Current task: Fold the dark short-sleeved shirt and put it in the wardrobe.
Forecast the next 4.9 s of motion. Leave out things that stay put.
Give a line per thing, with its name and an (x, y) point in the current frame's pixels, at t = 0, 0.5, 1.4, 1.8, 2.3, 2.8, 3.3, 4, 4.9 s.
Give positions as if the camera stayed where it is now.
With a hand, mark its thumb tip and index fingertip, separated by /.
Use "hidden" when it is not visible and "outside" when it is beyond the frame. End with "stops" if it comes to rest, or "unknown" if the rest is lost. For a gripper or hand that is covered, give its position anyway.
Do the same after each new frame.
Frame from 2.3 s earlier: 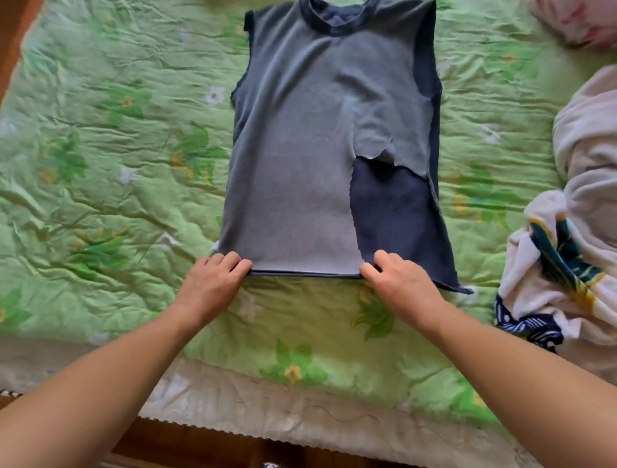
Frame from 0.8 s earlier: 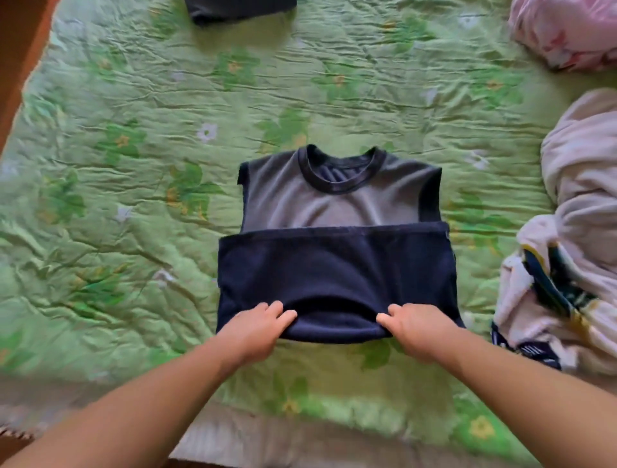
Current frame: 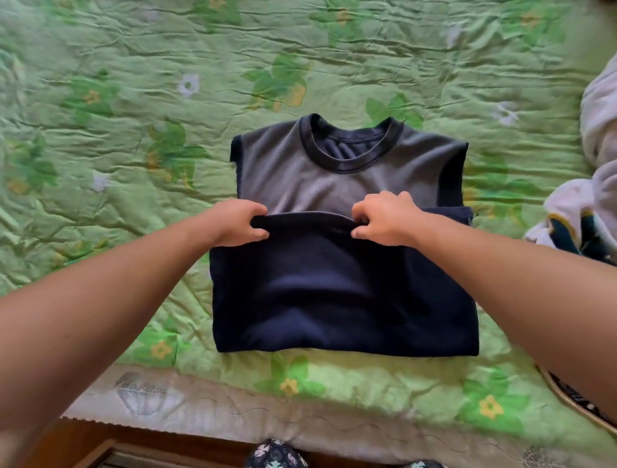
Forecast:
dark navy and gray shirt: (345, 246) (345, 234) (345, 218) (345, 219) (358, 221) (326, 231) (390, 213) (408, 222) (367, 202)
left hand: (267, 234)/(259, 225) (256, 186)/(244, 180) (251, 134)/(248, 129) (303, 178)/(300, 141) (261, 245)/(237, 214) (242, 275)/(231, 270) (417, 292)/(412, 272) (377, 276)/(347, 255) (313, 207)/(295, 182)
right hand: (352, 228)/(357, 224) (367, 179)/(370, 171) (457, 141)/(459, 141) (376, 188)/(377, 151) (336, 182)/(317, 157) (245, 163)/(240, 167) (432, 145)/(421, 144) (417, 156)/(426, 118) (430, 188)/(442, 182)

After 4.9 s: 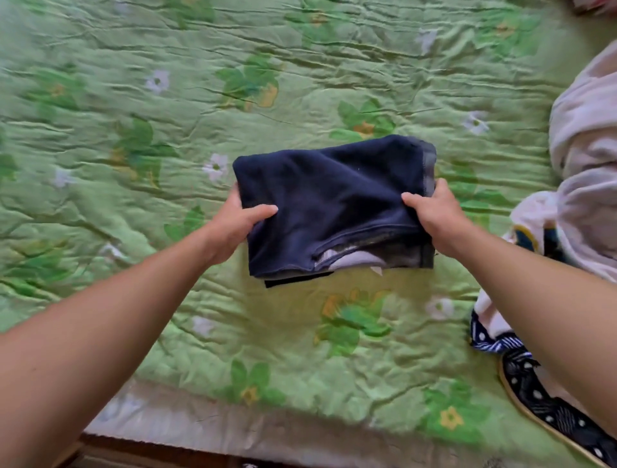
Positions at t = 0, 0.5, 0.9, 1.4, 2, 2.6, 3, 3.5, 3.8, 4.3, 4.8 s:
dark navy and gray shirt: (335, 207) (331, 220) (336, 217) (334, 221) (333, 222) (333, 221) (334, 222) (428, 222) hidden hidden hidden
left hand: (278, 211)/(263, 185) (266, 235)/(262, 207) (274, 237)/(268, 218) (258, 222)/(258, 218) (264, 238)/(247, 221) (293, 222)/(287, 181) (272, 230)/(265, 199) (300, 171)/(322, 116) unknown
right hand: (399, 196)/(412, 189) (396, 210)/(425, 198) (415, 162)/(425, 161) (414, 199)/(415, 228) (405, 208)/(412, 225) (352, 211)/(366, 169) (392, 225)/(396, 194) (572, 245)/(558, 164) unknown

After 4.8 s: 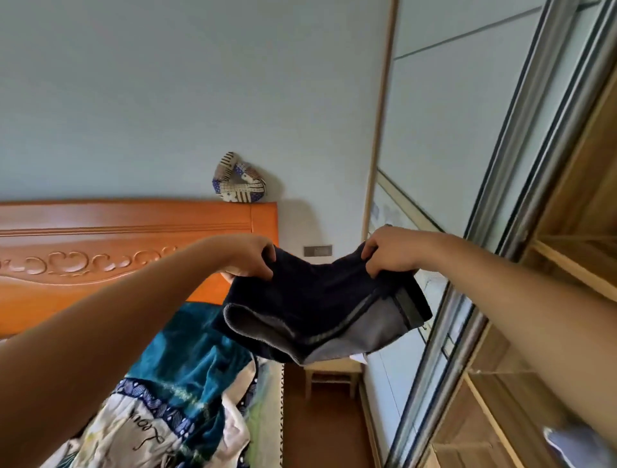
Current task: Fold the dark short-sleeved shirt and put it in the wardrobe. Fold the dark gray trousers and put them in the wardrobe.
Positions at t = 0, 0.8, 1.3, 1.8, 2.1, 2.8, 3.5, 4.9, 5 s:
dark navy and gray shirt: (321, 304) (581, 323) outside outside outside outside outside outside outside
left hand: (271, 276)/(274, 261) (503, 245)/(519, 232) outside outside outside outside outside (328, 252)/(318, 251) (305, 259)/(296, 259)
right hand: (370, 272)/(365, 265) outside outside outside outside outside outside (392, 259)/(405, 256) (362, 258)/(375, 256)

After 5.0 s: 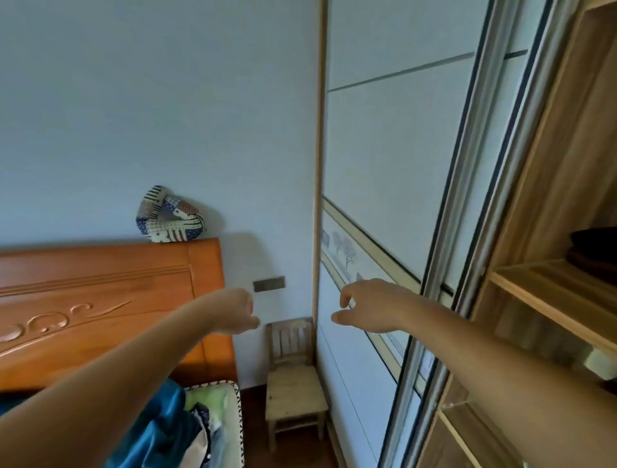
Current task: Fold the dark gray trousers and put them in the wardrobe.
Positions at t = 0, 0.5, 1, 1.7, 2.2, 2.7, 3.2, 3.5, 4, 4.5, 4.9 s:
left hand: (260, 319)/(249, 317) (80, 456)/(61, 466) unknown
right hand: (329, 315)/(341, 307) (179, 390)/(200, 380) outside unknown

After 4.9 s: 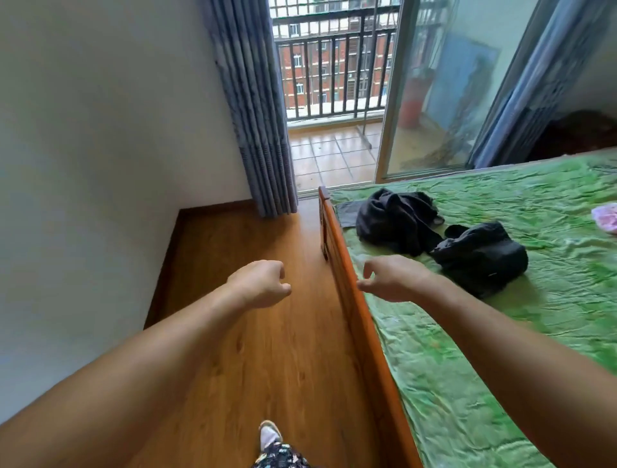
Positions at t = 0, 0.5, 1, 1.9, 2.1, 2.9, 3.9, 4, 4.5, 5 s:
dark gray trousers: (482, 257) (482, 257) (482, 257) (472, 265) (468, 266) (510, 204) (515, 142) (509, 138) (510, 160) (515, 174)
left hand: (292, 282)/(284, 277) (359, 199)/(357, 198) (435, 196)/(437, 194) (494, 233)/(500, 225) (485, 235)/(490, 233) (497, 169)/(495, 166) (582, 58)/(592, 58) (572, 55)/(586, 59) (492, 136)/(502, 139) (482, 132)/(477, 136)
right hand: (354, 283)/(369, 282) (404, 215)/(415, 223) (478, 218)/(486, 224) (513, 258)/(531, 247) (502, 258)/(512, 256) (558, 215)/(568, 225) (591, 93)/(598, 104) (609, 77)/(609, 94) outside outside

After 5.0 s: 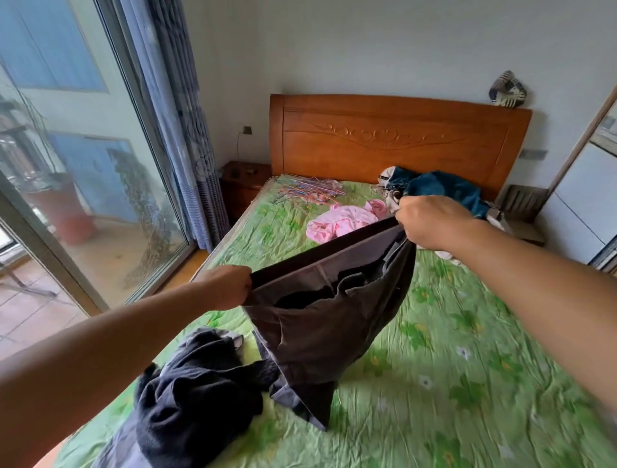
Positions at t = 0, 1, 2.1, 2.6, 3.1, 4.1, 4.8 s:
dark gray trousers: (326, 318) (348, 203) (360, 213) (340, 239) (345, 243) (329, 253) (350, 258)
left hand: (245, 286)/(241, 291) (204, 68)/(215, 76) (285, 74)/(280, 81) (373, 112)/(365, 118) (330, 147)/(347, 124) (307, 131)/(318, 119) (359, 138)/(374, 128)
right hand: (412, 216)/(410, 220) (484, 81)/(498, 93) (462, 83)/(474, 75) (375, 99)/(365, 115) (396, 139)/(394, 147) (400, 136)/(413, 163) (448, 192)/(453, 202)

